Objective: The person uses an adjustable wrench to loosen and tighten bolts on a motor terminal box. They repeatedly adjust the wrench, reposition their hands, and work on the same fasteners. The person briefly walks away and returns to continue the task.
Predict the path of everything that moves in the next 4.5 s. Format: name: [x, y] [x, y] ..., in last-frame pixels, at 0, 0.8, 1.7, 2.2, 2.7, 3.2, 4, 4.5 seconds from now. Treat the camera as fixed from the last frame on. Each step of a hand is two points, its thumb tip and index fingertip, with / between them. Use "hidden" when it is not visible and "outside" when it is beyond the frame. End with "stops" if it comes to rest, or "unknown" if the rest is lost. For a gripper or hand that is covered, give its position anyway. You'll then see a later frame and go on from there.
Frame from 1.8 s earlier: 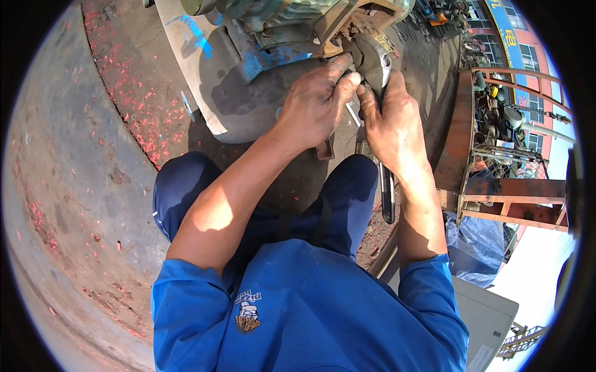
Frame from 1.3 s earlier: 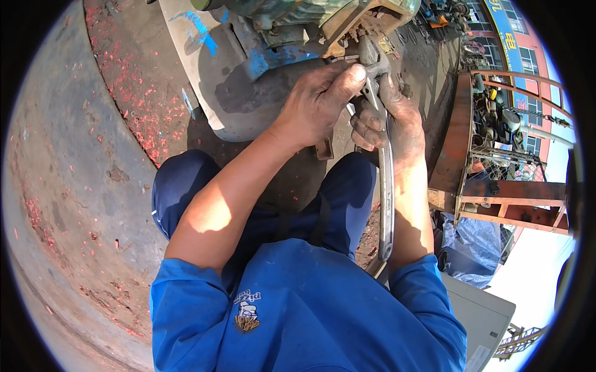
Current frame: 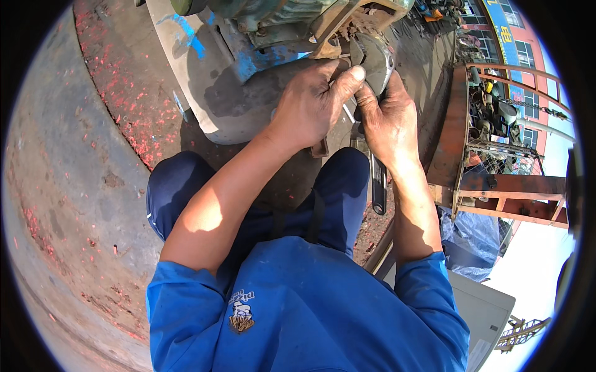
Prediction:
large silver adjustable wrench: [372, 93] [373, 92] [405, 110] [343, 145] [153, 122] [159, 107] [167, 106] [166, 105]
left hand: [364, 77]/[354, 75] [374, 84]/[350, 67] [346, 65]/[359, 63] [324, 90]/[367, 110] [96, 102]/[137, 92] [117, 79]/[147, 81] [122, 75]/[152, 79] [125, 73]/[156, 75]
right hand: [357, 85]/[371, 85] [357, 88]/[368, 86] [409, 139]/[398, 118] [332, 189]/[356, 154] [338, 39]/[349, 47] [332, 46]/[350, 49] [330, 47]/[346, 51] [337, 41]/[348, 49]

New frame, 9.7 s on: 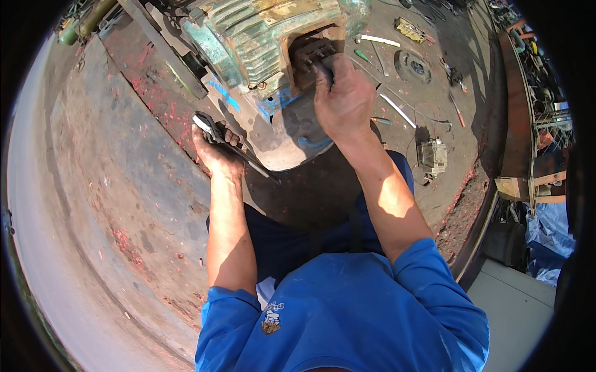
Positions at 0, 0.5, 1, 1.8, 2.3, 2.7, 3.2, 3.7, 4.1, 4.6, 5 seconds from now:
large silver adjustable wrench: [229, 147] [229, 148] [229, 147] [325, 153] [361, 128] [352, 133] [350, 103] [390, 111] [356, 140] [379, 100] [372, 105]
left hand: [192, 128]/[221, 123] [194, 128]/[221, 126] [194, 127]/[216, 125] [344, 159]/[323, 137] [317, 91]/[336, 91] [310, 82]/[330, 86] [310, 77]/[329, 83] [320, 78]/[349, 67] [321, 87]/[351, 83] [327, 92]/[352, 82] [334, 120]/[349, 102]
right hand: [314, 67]/[326, 68] [312, 66]/[323, 66] [315, 74]/[325, 69] [319, 182]/[330, 132] [346, 104]/[341, 109] [335, 105]/[328, 103] [341, 114]/[345, 97] [395, 122]/[396, 129] [346, 163]/[351, 155] [400, 132]/[402, 111] [396, 138]/[403, 122]

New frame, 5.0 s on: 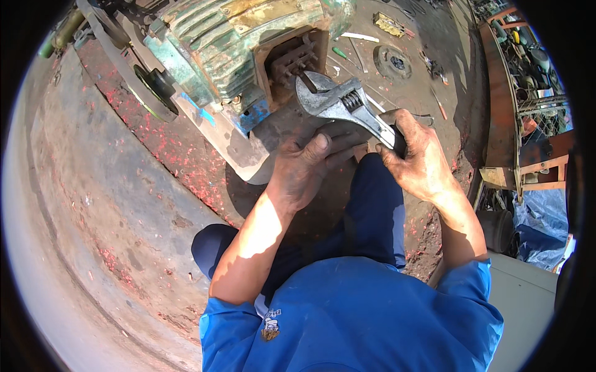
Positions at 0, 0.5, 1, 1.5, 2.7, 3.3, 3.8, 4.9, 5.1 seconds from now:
large silver adjustable wrench: [361, 115] [279, 179] [277, 177] [277, 175] [280, 174] [283, 176] [281, 176] [314, 224] [324, 225]
left hand: [323, 138]/[337, 115] [232, 146]/[264, 138] [238, 141]/[263, 140] [238, 139]/[264, 135] [244, 139]/[267, 135] [244, 141]/[264, 139] [242, 140]/[260, 136] [278, 212]/[290, 199] [286, 216]/[292, 198]
right hand: [387, 150]/[395, 133] [323, 102]/[329, 107] [305, 85]/[317, 78] [301, 92]/[310, 82] [296, 86]/[309, 73] [292, 90]/[306, 81] [320, 117]/[330, 112] [328, 179]/[334, 174] [309, 104]/[318, 81]

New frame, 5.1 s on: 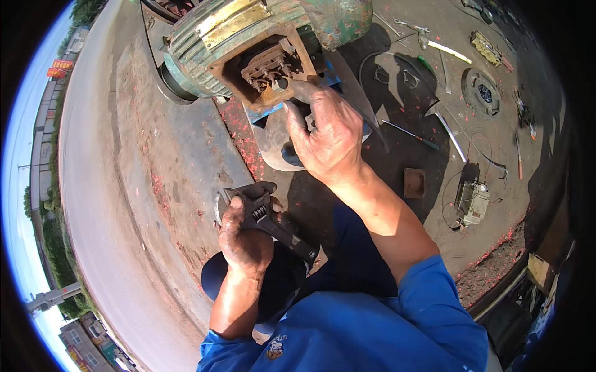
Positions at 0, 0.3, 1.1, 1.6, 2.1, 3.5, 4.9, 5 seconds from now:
large silver adjustable wrench: [270, 226] [239, 211] [233, 199] [296, 152] [325, 150] [342, 135] [251, 162] [251, 169]
left hand: [229, 203]/[258, 191] [203, 196]/[237, 176] [216, 186]/[244, 176] [307, 156]/[308, 132] [297, 93]/[314, 89] [304, 111]/[319, 96] [219, 139]/[234, 125] [216, 139]/[239, 128]
right hand: [292, 110]/[296, 87] [279, 94]/[282, 86] [292, 107]/[283, 92] [305, 185]/[313, 156] [308, 131]/[310, 115] [345, 149]/[327, 88] [292, 86]/[310, 82] [292, 81]/[306, 78]

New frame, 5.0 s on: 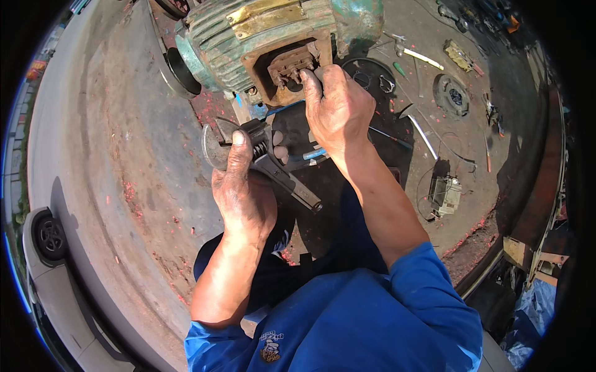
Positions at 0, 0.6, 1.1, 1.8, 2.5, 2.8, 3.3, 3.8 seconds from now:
large silver adjustable wrench: [268, 166] [276, 164] [278, 162] [278, 160] [288, 144] [342, 122] [338, 152] [337, 146]
left hand: [234, 134]/[252, 125] [257, 132]/[268, 124] [259, 126]/[275, 125] [261, 128]/[276, 125] [278, 122]/[290, 118] [337, 129]/[335, 115] [310, 89]/[326, 89] [312, 89]/[331, 94]
right hand: [304, 82]/[319, 80] [304, 83]/[320, 79] [311, 84]/[324, 81] [306, 85]/[320, 83] [307, 172]/[308, 133] [324, 150]/[337, 118] [321, 125]/[320, 111] [323, 128]/[328, 104]

